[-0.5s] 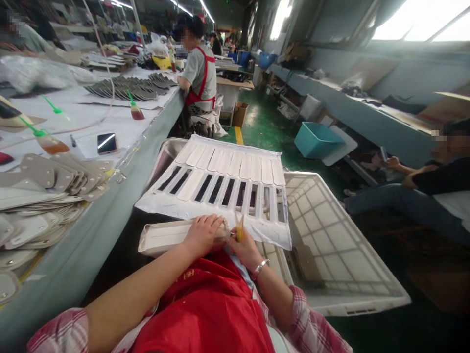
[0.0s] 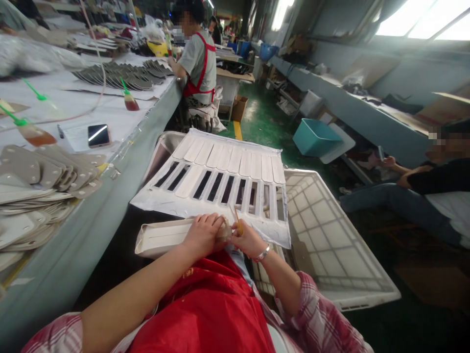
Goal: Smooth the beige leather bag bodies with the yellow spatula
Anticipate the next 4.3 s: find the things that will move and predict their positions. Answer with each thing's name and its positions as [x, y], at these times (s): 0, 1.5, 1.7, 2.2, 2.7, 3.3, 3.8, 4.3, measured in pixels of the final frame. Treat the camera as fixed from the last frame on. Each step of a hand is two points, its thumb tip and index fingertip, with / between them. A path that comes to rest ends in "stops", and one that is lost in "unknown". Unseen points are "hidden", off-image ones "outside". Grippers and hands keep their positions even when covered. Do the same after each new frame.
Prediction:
yellow plastic spatula: [238, 227] [235, 227] [218, 222] [167, 219] [153, 210] [155, 208] [162, 213] [166, 223]
beige leather bag body: [178, 237] [180, 238] [178, 239] [180, 232] [175, 227] [182, 226] stops
left hand: [225, 243]/[224, 218] [224, 249]/[217, 217] [152, 241]/[153, 221] [140, 232]/[150, 218] [120, 223]/[148, 220] [132, 227]/[145, 236] [136, 226]/[149, 233] [141, 221]/[151, 217]
right hand: [227, 238]/[233, 229] [225, 221]/[228, 230] [205, 223]/[210, 227] [164, 216]/[166, 213] [128, 216]/[145, 212] [129, 221]/[144, 215] [133, 220]/[149, 218] [142, 219]/[156, 222]

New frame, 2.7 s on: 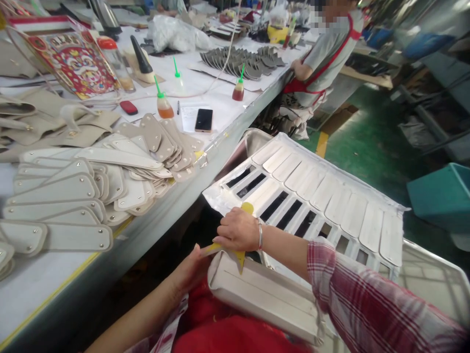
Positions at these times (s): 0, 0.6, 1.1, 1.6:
yellow plastic spatula: [238, 245] [241, 242] [245, 253] [246, 268]
left hand: [205, 245]/[227, 250] [211, 252]/[216, 265] [214, 252]/[221, 263] [223, 252]/[229, 246]
right hand: [214, 242]/[226, 237] [214, 249]/[224, 241] [218, 249]/[227, 245] [224, 249]/[231, 252]

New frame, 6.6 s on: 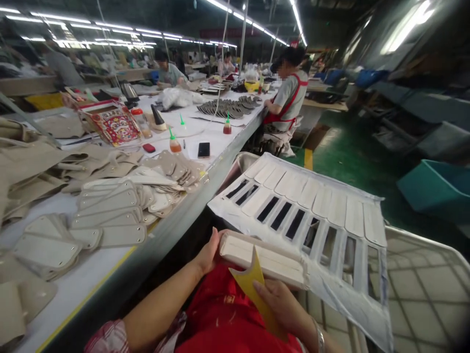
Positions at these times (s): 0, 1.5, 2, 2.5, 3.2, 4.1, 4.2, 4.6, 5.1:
yellow plastic spatula: [256, 290] [230, 265] [230, 270] [238, 277] [321, 292] [376, 267] [369, 261] [342, 242] [319, 242]
beige leather bag body: [263, 262] [265, 256] [266, 259] [273, 265] [262, 265] [258, 262] [259, 261] [261, 257] [263, 252]
left hand: [216, 225]/[234, 229] [230, 228]/[233, 230] [244, 237]/[241, 236] [248, 230]/[242, 235] [225, 242]/[228, 235] [228, 237]/[229, 232] [228, 237]/[230, 231] [303, 294]/[305, 260] [303, 287]/[307, 260]
right hand: [252, 282]/[257, 303] [230, 258]/[219, 271] [228, 276]/[222, 273] [243, 268]/[234, 281] [325, 282]/[313, 278] [361, 260]/[356, 263] [353, 253]/[348, 257] [333, 237]/[324, 242] [310, 236]/[305, 242]

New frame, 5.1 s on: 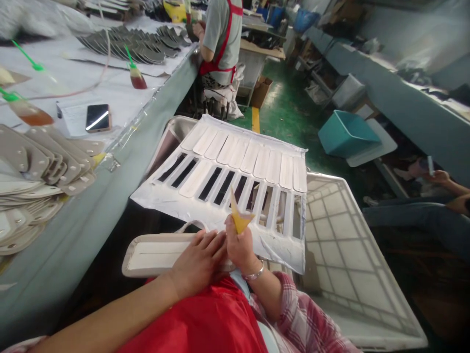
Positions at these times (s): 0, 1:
yellow plastic spatula: [239, 221] [255, 215]
right hand: [230, 217]/[227, 223] [241, 215]/[236, 223]

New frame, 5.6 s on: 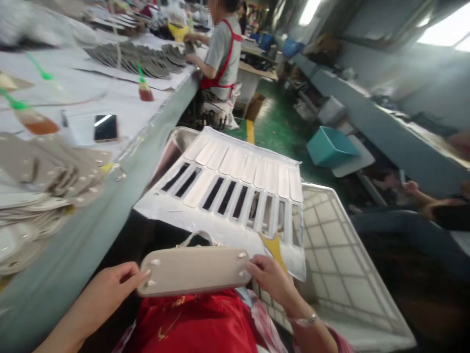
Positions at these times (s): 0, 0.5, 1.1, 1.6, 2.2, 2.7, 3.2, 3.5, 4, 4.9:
beige leather bag body: [196, 277] [203, 279] [210, 280] [207, 276] [209, 277] [199, 274] [191, 274] [192, 271] [184, 282] [194, 284]
beige studded base panel: [195, 270] [200, 273] [209, 272] [204, 271] [209, 270] [198, 270] [191, 271] [191, 267] [184, 274] [194, 276]
right hand: [248, 264]/[255, 275] [255, 267]/[259, 278] [256, 268]/[259, 278] [256, 268]/[257, 276] [251, 266]/[259, 269] [162, 306]/[163, 252] [157, 290]/[160, 252] [158, 290]/[159, 253] [194, 298]/[193, 245] [203, 275]/[208, 253]

